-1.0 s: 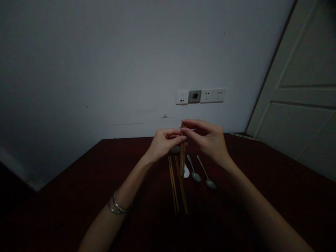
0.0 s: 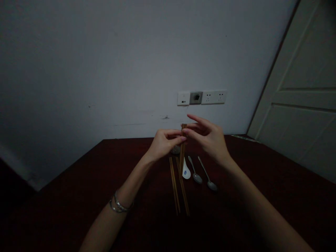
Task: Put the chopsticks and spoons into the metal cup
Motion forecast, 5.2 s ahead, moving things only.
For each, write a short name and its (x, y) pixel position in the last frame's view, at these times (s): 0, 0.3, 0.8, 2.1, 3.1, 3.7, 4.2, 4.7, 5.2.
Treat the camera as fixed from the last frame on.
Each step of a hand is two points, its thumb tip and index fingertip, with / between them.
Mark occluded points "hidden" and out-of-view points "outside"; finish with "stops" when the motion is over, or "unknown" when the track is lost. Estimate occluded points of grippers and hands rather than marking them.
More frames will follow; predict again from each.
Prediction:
pair of wooden chopsticks: (182, 152) (175, 147) (173, 147) (176, 119) (174, 122) (174, 129) stops
left hand: (186, 138)/(189, 135) (178, 132)/(179, 133) (175, 130)/(176, 131) (180, 107)/(180, 106) (176, 113)/(175, 112) (175, 121)/(174, 121) (175, 122)/(174, 122) (175, 123)/(174, 123) (176, 125)/(173, 122)
right hand: (187, 130)/(185, 118) (180, 144)/(176, 142) (172, 146)/(171, 146) (189, 131)/(188, 131) (219, 147)/(219, 149) stops

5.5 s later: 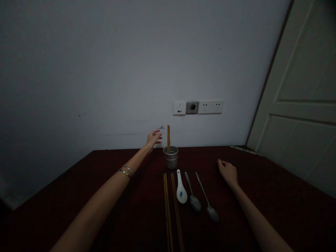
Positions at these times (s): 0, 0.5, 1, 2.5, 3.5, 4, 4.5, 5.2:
pair of wooden chopsticks: (167, 208) (167, 208) (168, 209) (166, 199) (167, 183) (172, 172) (175, 174) (173, 176)
left hand: (162, 134)/(161, 131) (155, 155)/(156, 154) (165, 177)/(163, 178) (165, 166)/(162, 168) (168, 154)/(164, 157) (174, 150)/(172, 147) (179, 153)/(180, 154) (180, 154)/(182, 154)
right hand: (219, 160)/(218, 163) (218, 162)/(217, 163) (217, 163)/(216, 164) (214, 149)/(210, 148) (161, 172)/(166, 175) (170, 167)/(167, 167) (172, 171)/(169, 171) (189, 152)/(182, 145)

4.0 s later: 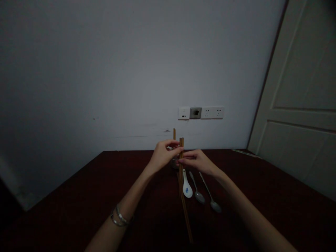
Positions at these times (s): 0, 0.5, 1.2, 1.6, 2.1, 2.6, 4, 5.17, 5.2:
left hand: (183, 149)/(181, 146) (187, 151)/(188, 152) (188, 151)/(189, 152) (192, 157)/(193, 156) (191, 158)/(193, 157) (192, 156)/(193, 157) (194, 159)/(195, 159) (188, 151)/(188, 154) (188, 151)/(188, 154)
right hand: (180, 162)/(177, 163) (181, 166)/(178, 166) (195, 150)/(189, 145) (198, 152)/(186, 144) (196, 153)/(185, 147) (196, 153)/(185, 147) (196, 155)/(184, 148) (184, 172)/(178, 169) (184, 172)/(178, 169)

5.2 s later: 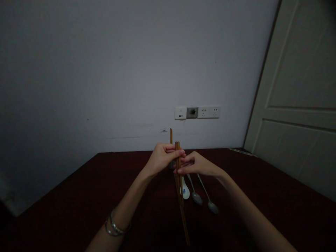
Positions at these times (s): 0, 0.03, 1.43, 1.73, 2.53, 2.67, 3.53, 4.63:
pair of wooden chopsticks: (179, 170) (179, 170) (179, 173) (176, 171) (167, 129) (168, 129) (168, 144) (169, 146)
left hand: (184, 151)/(184, 154) (184, 152)/(184, 155) (182, 154)/(182, 154) (177, 150)/(178, 151) (167, 110)/(167, 112) (170, 112)/(169, 113) (171, 130)/(170, 131) (171, 134)/(170, 136)
right hand: (180, 174)/(174, 170) (179, 174)/(174, 171) (177, 174)/(174, 176) (185, 161)/(180, 160) (218, 161)/(214, 161) stops

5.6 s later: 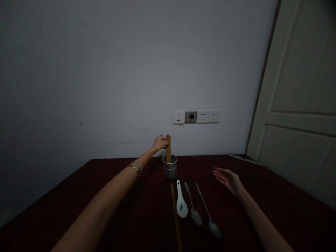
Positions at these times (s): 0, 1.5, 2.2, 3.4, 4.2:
pair of wooden chopsticks: (168, 153) (159, 159) stops
pair of wooden chopsticks: (176, 220) (176, 220) (179, 225) (177, 224) (168, 199)
left hand: (169, 144)/(170, 143) (154, 153)/(156, 157) (173, 190)/(170, 193) (173, 188)/(171, 187) (167, 160)/(164, 167)
right hand: (222, 171)/(216, 169) (219, 172)/(215, 171) (214, 174)/(211, 175) (213, 174)/(210, 176) (182, 171)/(175, 166)

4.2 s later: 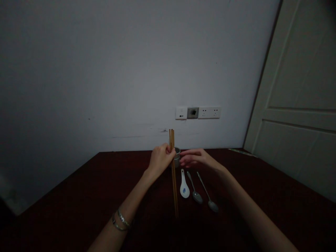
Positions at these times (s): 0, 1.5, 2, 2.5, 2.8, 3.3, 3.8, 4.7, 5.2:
pair of wooden chopsticks: (174, 182) (179, 177) (180, 178) (179, 176) (180, 176) (182, 179) (183, 180) (184, 181) (180, 178)
left hand: (173, 150)/(171, 155) (181, 151)/(179, 150) (183, 153)/(180, 153) (182, 153)/(180, 153) (183, 155)/(181, 153) (186, 158)/(185, 157) (187, 160)/(186, 159) (188, 161)/(189, 159) (184, 156)/(186, 154)
right hand: (187, 158)/(181, 155) (178, 168)/(175, 171) (178, 170)/(173, 171) (181, 169)/(178, 170) (191, 151)/(184, 146) (188, 156)/(180, 149) (187, 154)/(182, 150) (188, 155)/(182, 151) (186, 151)/(181, 143)

